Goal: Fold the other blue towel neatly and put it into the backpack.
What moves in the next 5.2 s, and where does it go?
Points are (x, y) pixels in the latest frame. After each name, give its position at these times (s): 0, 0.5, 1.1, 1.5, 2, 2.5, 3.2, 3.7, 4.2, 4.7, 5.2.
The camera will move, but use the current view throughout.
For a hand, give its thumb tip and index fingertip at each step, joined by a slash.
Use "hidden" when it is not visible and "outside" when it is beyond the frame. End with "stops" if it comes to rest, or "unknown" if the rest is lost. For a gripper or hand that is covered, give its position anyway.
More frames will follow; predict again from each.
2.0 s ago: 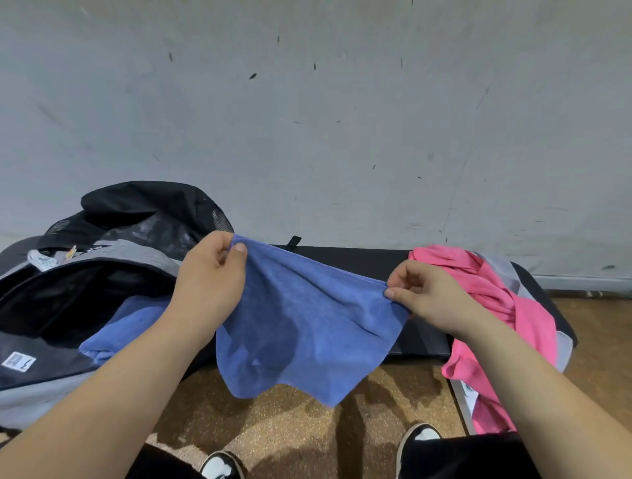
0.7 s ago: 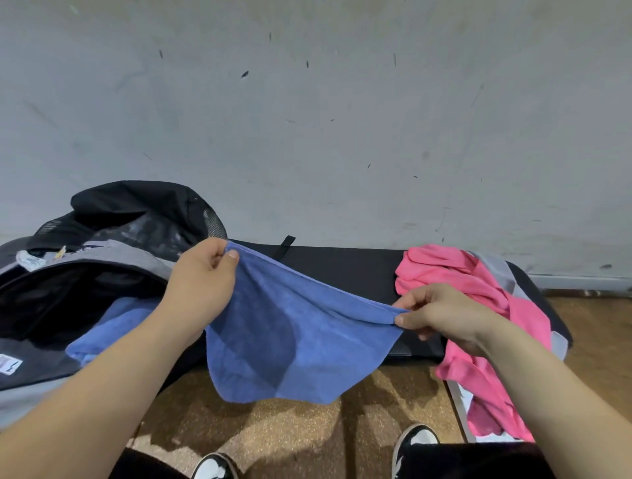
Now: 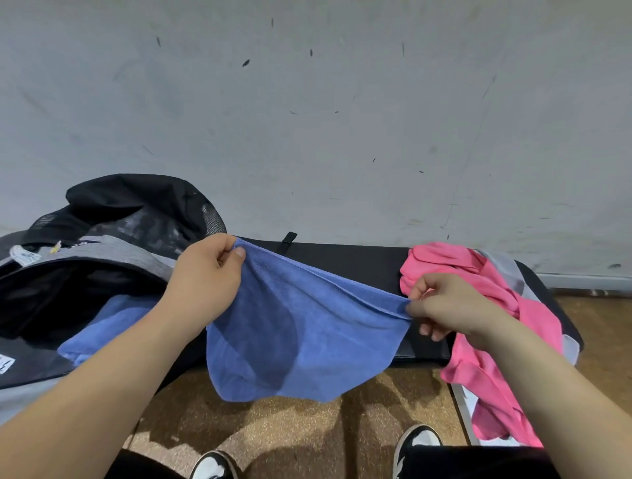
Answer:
blue towel: (296, 328) (301, 328) (335, 349) (334, 321) (330, 304) (335, 323) (317, 317) (328, 321) (331, 351) (345, 312) (341, 285)
left hand: (235, 249)/(240, 265) (234, 244)/(250, 249) (233, 261)/(252, 272) (244, 244)/(259, 249) (257, 238)/(251, 255) (331, 258)/(349, 261) (312, 255)/(320, 260) (284, 239)/(303, 237) (280, 259)/(298, 266) (294, 244)/(304, 251) (302, 222)/(317, 220)
right hand: (411, 313)/(414, 306) (397, 313)/(399, 304) (427, 266)/(426, 272) (418, 244)/(422, 252) (395, 240)/(408, 254) (337, 259)/(340, 264) (345, 237)/(338, 241) (370, 266)/(348, 252) (369, 254)/(361, 261) (365, 233)/(363, 243) (376, 232)/(375, 225)

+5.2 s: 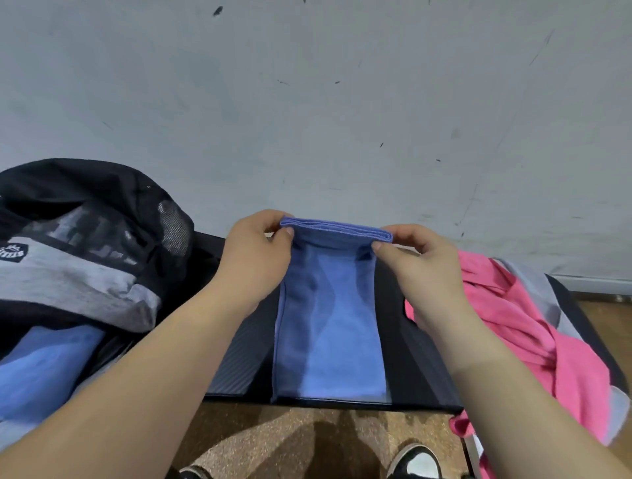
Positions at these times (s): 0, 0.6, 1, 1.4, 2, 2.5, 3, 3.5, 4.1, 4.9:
blue towel: (330, 316) (333, 333) (333, 332) (332, 337) (331, 343) (330, 350) (302, 322) outside outside outside
black and gray backpack: (74, 291) (74, 291) (74, 291) (74, 291) (74, 291) (74, 291) (74, 291) (74, 291) (95, 305) (83, 304)
left hand: (283, 232)/(303, 231) (279, 354)/(296, 347) (293, 296)/(291, 274) (296, 313)/(291, 299) (301, 328)/(286, 334) (301, 355)/(311, 325) (305, 346)/(316, 312) outside outside outside
right hand: (379, 247)/(379, 238) (387, 363)/(379, 348) (367, 301)/(375, 286) (368, 315)/(370, 301) (367, 342)/(374, 342) (340, 367)/(327, 327) (295, 302)/(292, 291) outside (29, 310)/(65, 264) outside/(34, 265)

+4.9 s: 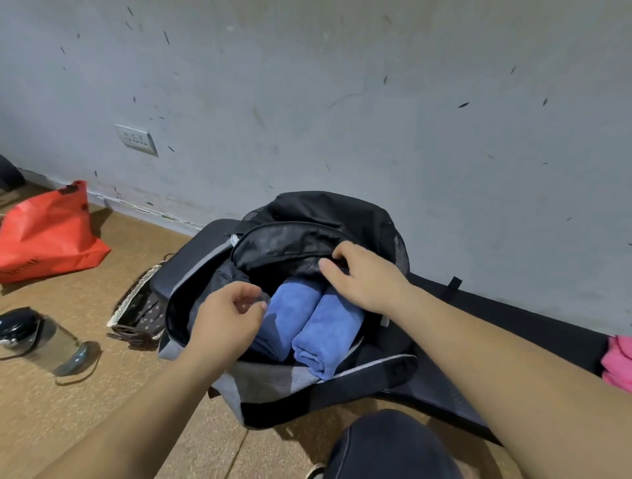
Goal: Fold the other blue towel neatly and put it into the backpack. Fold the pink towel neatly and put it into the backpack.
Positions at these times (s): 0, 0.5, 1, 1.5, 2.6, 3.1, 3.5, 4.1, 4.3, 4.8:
pink towel: (619, 363) (619, 363) (619, 363) outside (605, 399) (541, 363) (607, 405) (566, 366) (557, 373) (612, 406)
black and gray backpack: (291, 296) (289, 279) stops
left hand: (264, 304)/(262, 296) (486, 333)/(504, 337) outside outside (513, 294)/(518, 297) (464, 249)/(465, 257) (568, 359)/(581, 361) (498, 277)/(509, 276) (473, 274)/(467, 276) (567, 363)/(583, 343)
right hand: (322, 261)/(335, 267) (483, 320)/(476, 328) outside outside (604, 333)/(630, 370) (574, 355)/(572, 368) (570, 353)/(562, 362) (603, 383)/(596, 369) (617, 381)/(610, 375) (583, 360)/(570, 358)

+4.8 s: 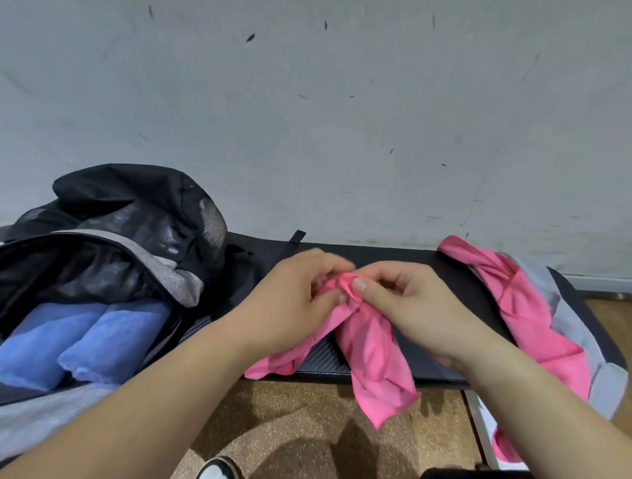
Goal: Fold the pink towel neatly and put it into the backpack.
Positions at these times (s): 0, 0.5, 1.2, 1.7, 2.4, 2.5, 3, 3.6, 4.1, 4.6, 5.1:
pink towel: (351, 326) (333, 298) (343, 322) (345, 335) (319, 338) (314, 354) (304, 371) (308, 365) (317, 351) (341, 359) (368, 377)
left hand: (345, 292)/(357, 267) (285, 237)/(282, 238) (334, 257)/(346, 259) (343, 277)/(353, 268) (322, 270)/(327, 271) (299, 266)/(304, 268) (232, 259)/(244, 258) (261, 265)/(269, 266) (268, 263)/(275, 264) (253, 258)/(262, 261) (239, 302)/(249, 312)
right hand: (354, 284)/(345, 286) (392, 254)/(378, 258) (354, 261)/(347, 260) (357, 272)/(335, 271) (338, 338)/(353, 320) (338, 361)/(360, 335) (382, 382)/(407, 362) (402, 380)/(402, 374) (426, 355)/(443, 350) (441, 321)/(471, 321) (469, 314)/(457, 312)

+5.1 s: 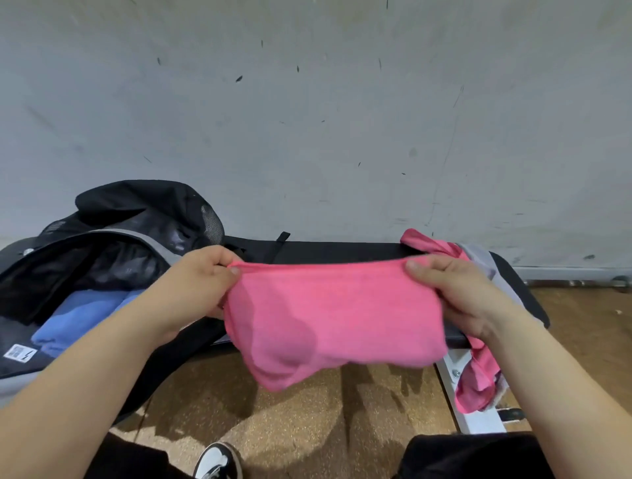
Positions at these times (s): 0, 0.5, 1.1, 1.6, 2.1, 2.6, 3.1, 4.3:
pink towel: (334, 316) (324, 298) (327, 300) (327, 301) (323, 303) (325, 304) (330, 317) (333, 300)
left hand: (239, 271)/(246, 278) (243, 238)/(252, 238) (267, 242)/(270, 251) (283, 246)/(276, 233) (269, 333)/(243, 326) (265, 317)/(254, 321) (258, 351)/(249, 340) (277, 260)/(280, 257)
right hand: (404, 270)/(398, 271) (406, 235)/(404, 237) (388, 245)/(393, 250) (376, 251)/(376, 240) (356, 372)/(379, 345) (391, 323)/(402, 334) (384, 355)/(410, 350) (377, 243)/(384, 248)

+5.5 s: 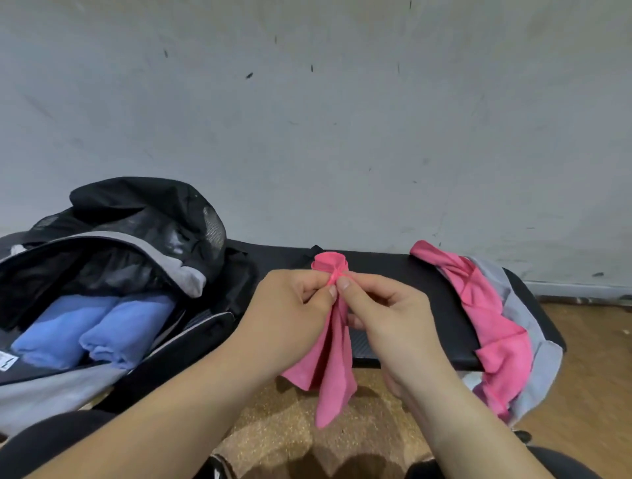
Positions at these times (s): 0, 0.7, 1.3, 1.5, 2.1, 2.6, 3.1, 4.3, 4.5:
pink towel: (329, 341) (336, 306) (355, 306) (340, 346) (337, 307) (343, 304) (343, 310) (345, 309) (345, 315)
left hand: (331, 283)/(353, 295) (340, 259)/(345, 261) (307, 256)/(318, 262) (308, 266)/(316, 273) (306, 245)/(316, 243) (314, 277)/(320, 274) (313, 314)/(310, 322) (304, 297)/(312, 287) (326, 292)/(308, 298)
right hand: (344, 283)/(336, 278) (366, 250)/(353, 244) (399, 259)/(389, 270) (381, 261)/(382, 267) (369, 248)/(367, 247) (371, 288)/(373, 279) (372, 337)/(371, 337) (368, 314)/(368, 301) (362, 309)/(371, 314)

